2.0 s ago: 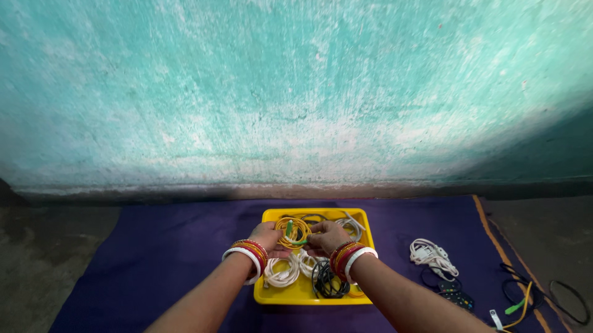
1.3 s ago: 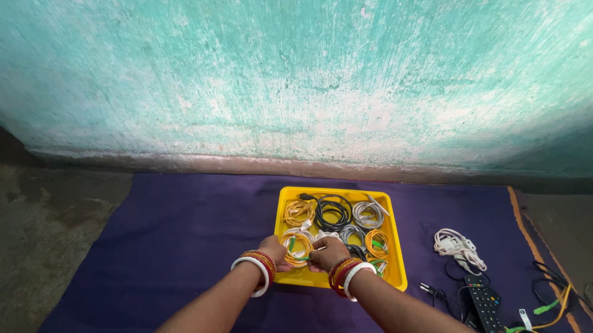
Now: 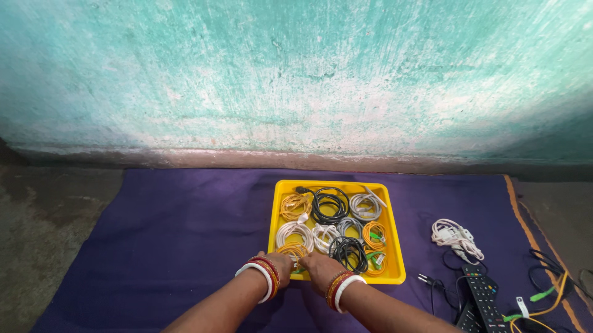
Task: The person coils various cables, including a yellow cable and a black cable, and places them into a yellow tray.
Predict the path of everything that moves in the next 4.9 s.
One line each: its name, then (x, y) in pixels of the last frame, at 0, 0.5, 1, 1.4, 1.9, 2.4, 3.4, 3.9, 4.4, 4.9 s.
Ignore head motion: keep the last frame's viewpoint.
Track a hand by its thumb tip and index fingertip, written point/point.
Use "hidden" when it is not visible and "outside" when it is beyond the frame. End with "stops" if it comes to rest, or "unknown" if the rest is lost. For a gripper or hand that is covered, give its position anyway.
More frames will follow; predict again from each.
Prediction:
thin black cable with two-pin plug: (447, 289) (447, 289) (447, 289) (447, 289) (447, 289) (478, 273) (578, 173) (456, 187) (381, 173) (383, 145)
long black remote with colored buttons: (483, 298) (483, 298) (483, 298) (483, 298) (483, 298) (494, 321) outside outside hidden hidden
left hand: (282, 274)/(289, 271) (313, 244)/(311, 244) (409, 227)/(405, 221) (478, 268)/(474, 256) (474, 292)/(455, 274) (477, 298)/(469, 294) (531, 144)/(536, 132) (416, 151)/(425, 140) (372, 154)/(350, 146) (333, 184)/(322, 194)
right hand: (315, 273)/(302, 263) (324, 245)/(319, 239) (420, 233)/(412, 224) (499, 271)/(481, 256) (505, 311)/(487, 286) (502, 300)/(480, 272) (533, 231)/(520, 223) (490, 280)/(414, 187) (361, 181)/(354, 176) (410, 117)/(393, 134)

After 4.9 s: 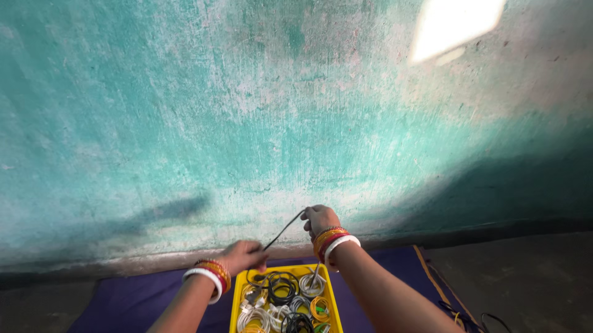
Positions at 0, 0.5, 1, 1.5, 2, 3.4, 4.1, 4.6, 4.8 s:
thin black cable with two-pin plug: (286, 227) (275, 235) (280, 226) (284, 223) (294, 251) (290, 192) (300, 221) (301, 235) (309, 236)
left hand: (268, 255)/(263, 263) (267, 240)/(263, 248) (271, 243)/(266, 247) (266, 238)/(259, 238) (285, 239)/(290, 241) (271, 211)/(278, 220) (297, 184)/(301, 181) (305, 218)/(311, 223) (308, 231)/(313, 237)
right hand: (307, 210)/(301, 220) (283, 243)/(285, 222) (295, 223)/(293, 229) (309, 225)/(304, 230) (294, 245)/(298, 230) (315, 185)/(313, 191) (304, 246)/(302, 245) (312, 239)/(308, 232) (318, 232)/(322, 227)

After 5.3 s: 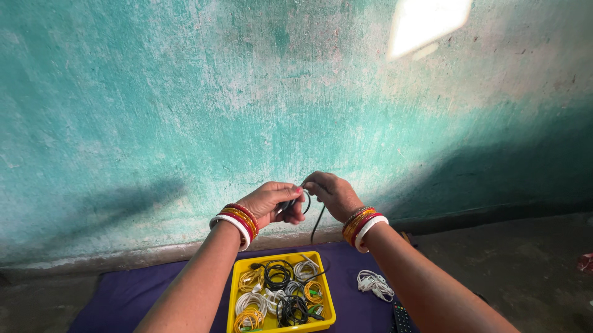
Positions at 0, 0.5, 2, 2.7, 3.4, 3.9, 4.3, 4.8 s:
thin black cable with two-pin plug: (300, 200) (285, 195) (273, 226) (249, 203) (263, 232) (279, 211) (278, 204) (275, 216)
left hand: (299, 189)/(301, 200) (289, 169)/(292, 169) (278, 206)/(271, 217) (244, 173)/(247, 176) (274, 217)/(273, 232) (282, 192)/(282, 200) (274, 190)/(278, 201) (272, 207)/(271, 214)
right hand: (308, 186)/(305, 185) (284, 215)/(281, 220) (283, 212)/(285, 216) (268, 240)/(271, 243) (284, 211)/(284, 207) (289, 195)/(281, 199) (287, 193)/(281, 199) (294, 211)/(290, 211)

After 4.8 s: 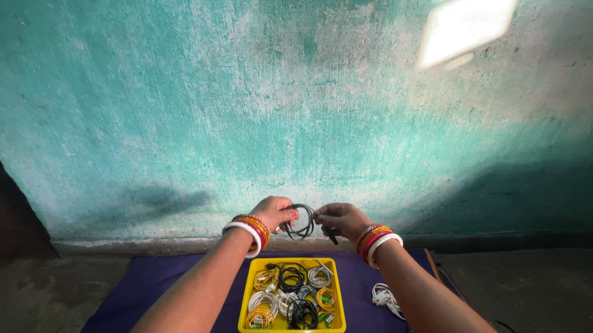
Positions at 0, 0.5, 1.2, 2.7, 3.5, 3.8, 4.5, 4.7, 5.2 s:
thin black cable with two-pin plug: (299, 221) (305, 228) (298, 224) (284, 222) (292, 214) (293, 216) (302, 211) (300, 214) (297, 216)
left hand: (297, 212)/(296, 219) (300, 219)/(296, 225) (293, 214)/(289, 218) (273, 220)/(273, 216) (288, 213)/(286, 210) (289, 213)/(291, 214) (296, 211)/(301, 211) (295, 212)/(298, 212) (293, 213)/(295, 214)
right hand: (319, 218)/(315, 217) (320, 212)/(317, 213) (304, 209)/(299, 216) (312, 213)/(302, 213) (312, 216)/(308, 214) (312, 212)/(307, 208) (320, 208)/(314, 203) (318, 211)/(309, 205) (300, 222)/(300, 213)

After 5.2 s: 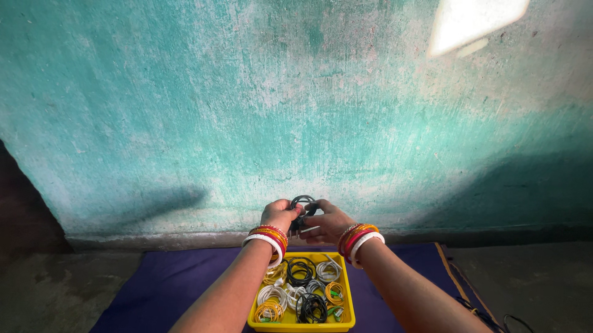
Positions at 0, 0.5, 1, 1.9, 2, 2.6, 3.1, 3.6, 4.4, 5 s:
thin black cable with two-pin plug: (303, 212) (304, 217) (299, 218) (292, 221) (292, 221) (293, 231) (297, 243) (299, 261) (321, 282) (336, 297)
left hand: (299, 209)/(301, 210) (304, 210)/(300, 209) (298, 212)/(294, 210) (287, 213)/(288, 215) (286, 212)/(288, 215) (284, 223)/(284, 223) (291, 237)/(288, 238) (291, 254)/(289, 260) (314, 289)/(311, 290) (326, 307)/(323, 312)
right hand: (306, 218)/(306, 209) (311, 223)/(310, 199) (314, 224)/(312, 214) (310, 221)/(313, 222) (307, 220)/(309, 223) (305, 231)/(303, 228) (307, 245)/(308, 242) (305, 263)/(307, 259) (330, 290)/(329, 279) (351, 288)/(336, 282)

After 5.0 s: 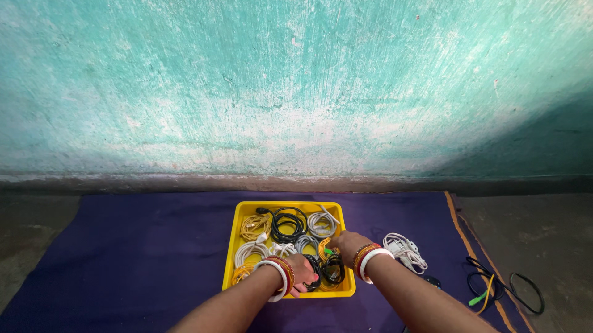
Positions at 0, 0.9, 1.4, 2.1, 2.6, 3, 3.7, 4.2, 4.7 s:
long yellow cable with green connectors and white tag: (485, 296) (485, 296) (485, 296) (485, 296) (485, 296) (485, 296) (470, 330) (441, 332) (400, 245)
long black remote with colored buttons: (433, 282) (433, 282) (433, 282) (433, 282) (433, 282) (433, 309) (437, 312) (418, 285) (414, 283)
black remote control: hidden hidden outside outside outside hidden hidden (408, 309) (416, 305)
thick black power cord: (500, 286) (500, 286) (500, 286) (500, 286) (500, 286) (500, 286) (500, 286) (483, 290) (414, 254)
left hand: (317, 277)/(312, 280) (309, 285)/(310, 266) (325, 272)/(329, 261) (395, 287)/(399, 271) (434, 327)/(438, 307) outside outside (397, 299)/(400, 282) (387, 230)/(381, 231)
right hand: (349, 255)/(330, 246) (333, 274)/(326, 261) (372, 267)/(365, 254) (447, 280)/(433, 266) outside/(471, 329) outside outside (422, 300)/(420, 290) (438, 212)/(436, 196)

